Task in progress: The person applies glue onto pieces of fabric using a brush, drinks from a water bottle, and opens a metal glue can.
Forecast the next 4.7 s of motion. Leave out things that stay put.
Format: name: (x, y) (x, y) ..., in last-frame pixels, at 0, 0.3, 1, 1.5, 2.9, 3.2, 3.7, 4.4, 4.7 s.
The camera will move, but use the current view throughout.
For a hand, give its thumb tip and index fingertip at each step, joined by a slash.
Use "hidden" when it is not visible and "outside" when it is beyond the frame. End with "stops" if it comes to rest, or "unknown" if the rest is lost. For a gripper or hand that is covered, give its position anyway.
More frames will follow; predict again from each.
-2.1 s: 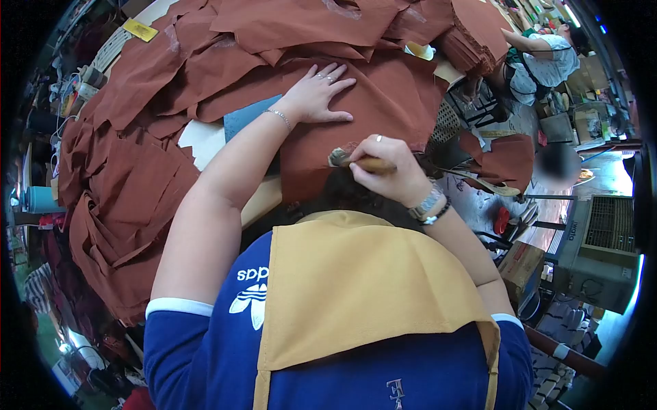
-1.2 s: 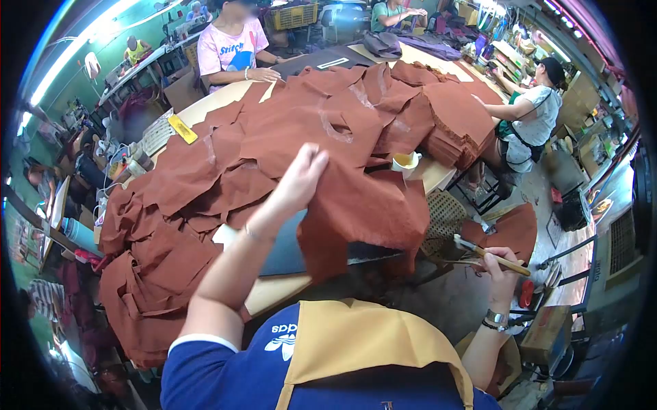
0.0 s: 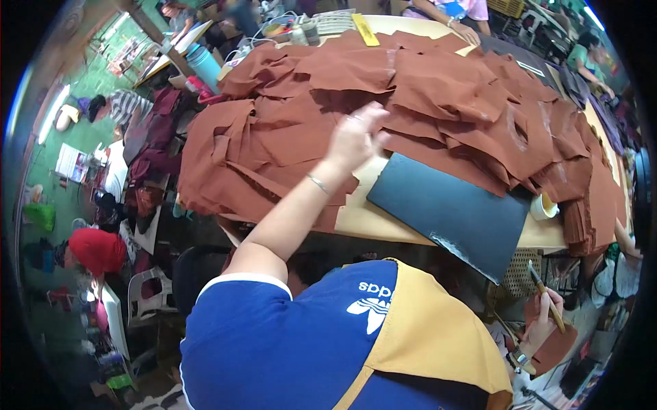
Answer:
wooden-handled glue brush: (545, 295) (544, 272) (544, 288) (539, 294) (547, 266) (507, 211) (467, 192) (571, 277) (561, 227)
rust-brown fabric piece: (214, 149) (214, 149) (244, 122) (229, 118) (461, 203) (480, 236) (391, 228) (478, 231) (475, 227)
left hand: (385, 133)/(384, 112) (241, 103)/(231, 96) (235, 70)/(227, 78) (289, 81)/(283, 76) (424, 151)/(423, 145) (431, 252)/(444, 236) (139, 128)/(122, 115) (454, 234)/(465, 194) (454, 234)/(462, 194)
right hand: (546, 296)/(547, 292) (543, 269)/(544, 265) (543, 287)/(545, 284) (538, 294)/(540, 291) (523, 266)/(539, 264) (496, 232)/(505, 223) (446, 236)/(451, 222) (571, 266)/(575, 255) (538, 209)/(558, 219)

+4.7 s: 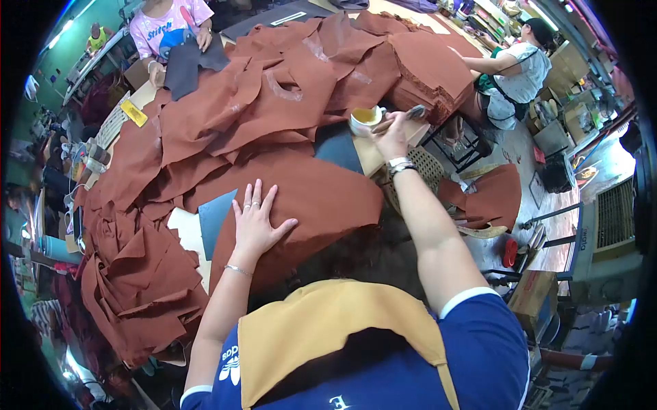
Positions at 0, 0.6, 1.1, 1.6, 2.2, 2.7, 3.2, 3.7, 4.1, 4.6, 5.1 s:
wooden-handled glue brush: (398, 119) (419, 133) (378, 115) (404, 165) (387, 234) (414, 230) (376, 229) (379, 229) (375, 230) (375, 235) (326, 247)
right hand: (361, 127)/(389, 116) (404, 130)/(412, 123) (369, 119)/(376, 116) (394, 169)/(395, 161) (384, 236)/(386, 231) (408, 230)/(411, 228) (375, 231)/(378, 227) (377, 231)/(380, 226) (371, 231)/(375, 229) (368, 236)/(371, 233) (322, 249)/(327, 245)

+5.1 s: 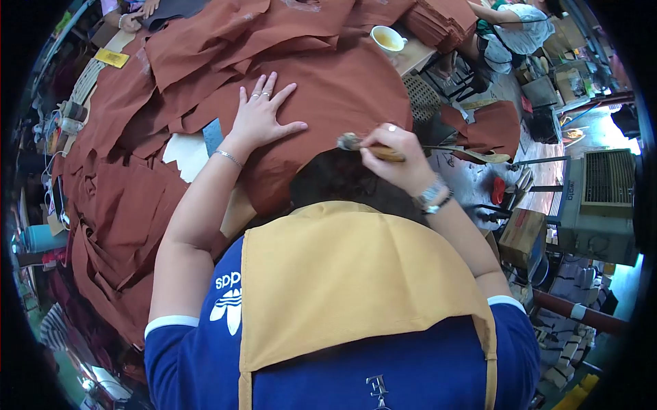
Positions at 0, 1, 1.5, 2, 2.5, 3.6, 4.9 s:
wooden-handled glue brush: (370, 149) (326, 154) (320, 159) (311, 155) (311, 164) (496, 148) (434, 67)
rust-brown fabric piece: (323, 108) (319, 108) (314, 107) (311, 105) (311, 105) outside (158, 78)
left hand: (302, 128)/(292, 84) (306, 123)/(299, 80) (310, 120)/(310, 76) (287, 129)/(271, 98) (290, 126)/(271, 92) unknown
right hand: (366, 151)/(371, 146) (322, 158)/(321, 151) (319, 167)/(316, 159) (311, 160)/(310, 153) (313, 171)/(309, 164) (502, 148)/(500, 142) (428, 63)/(416, 59)

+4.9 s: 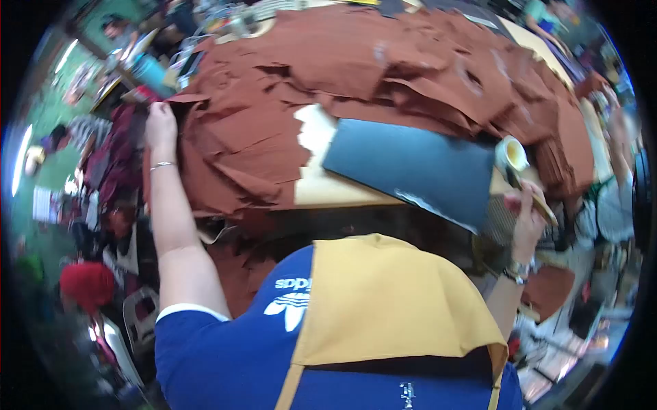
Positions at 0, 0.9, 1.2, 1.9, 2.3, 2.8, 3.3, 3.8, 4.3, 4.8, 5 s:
wooden-handled glue brush: (530, 195) (534, 230) (514, 218) (447, 137) (373, 125) (389, 152) (529, 221) (534, 212) (511, 197) (557, 200) (541, 164)
rust-brown fabric piece: (183, 143) (390, 169) (390, 173) (370, 189) (251, 207) (207, 243) (441, 175) (427, 181) (402, 178) (442, 179) (441, 176)
left hand: (166, 101)/(165, 105) (400, 156)/(398, 124) (390, 142)/(383, 126) (303, 172)/(301, 159) (130, 217)/(128, 210) (68, 231)/(68, 222) (405, 120)/(395, 114) (303, 148)/(302, 138) (305, 137)/(296, 134) (423, 181)/(425, 143) (426, 172)/(433, 136)
right hand: (528, 188)/(522, 180) (528, 224)/(530, 219) (506, 214)/(508, 209) (418, 150)/(438, 144) (341, 171)/(365, 136) (367, 177)/(380, 164) (514, 219)/(527, 221) (512, 210)/(528, 215) (493, 199)/(506, 199) (555, 193)/(555, 184) (535, 162)/(536, 157)

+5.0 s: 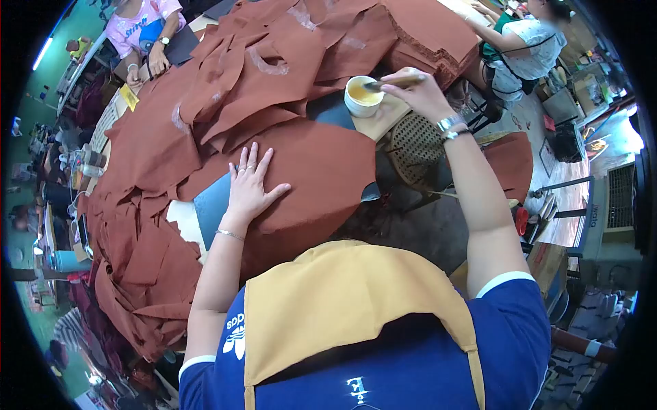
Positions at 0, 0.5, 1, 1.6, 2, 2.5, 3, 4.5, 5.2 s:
wooden-handled glue brush: (395, 82) (406, 70) (463, 176) (391, 206) (397, 195) (400, 190) (365, 197) (384, 211) (375, 224)
left hand: (286, 186)/(269, 150) (298, 208)/(278, 164) (295, 213)/(281, 164) unknown
right hand: (386, 87)/(385, 79) (391, 75)/(391, 71) (473, 181)/(470, 164) (385, 209)/(388, 205) (390, 201)/(395, 198) (388, 191)/(393, 187) (359, 203)/(363, 198) (376, 215)/(380, 211) (366, 225)/(370, 221)

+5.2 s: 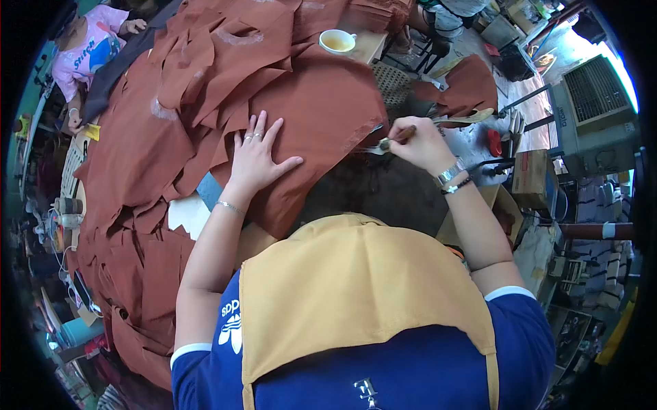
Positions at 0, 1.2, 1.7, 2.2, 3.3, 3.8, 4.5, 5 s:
wooden-handled glue brush: (396, 138) (347, 158) (334, 167) (343, 165) (489, 102) (489, 117) (420, 49) (411, 40)
rust-brown fabric piece: (313, 123) (305, 126) (309, 126) (311, 120) (289, 39) outside (132, 155) (132, 155)
rust-brown fabric piece: hidden hidden hidden hidden hidden hidden (156, 374) (144, 349)
right hand: (389, 142)/(391, 137) (342, 163)/(344, 156) (330, 173)/(332, 167) (343, 172)/(343, 164) (494, 104)/(493, 99) (489, 117)/(489, 111) (436, 48)/(424, 42) (409, 35)/(398, 30)

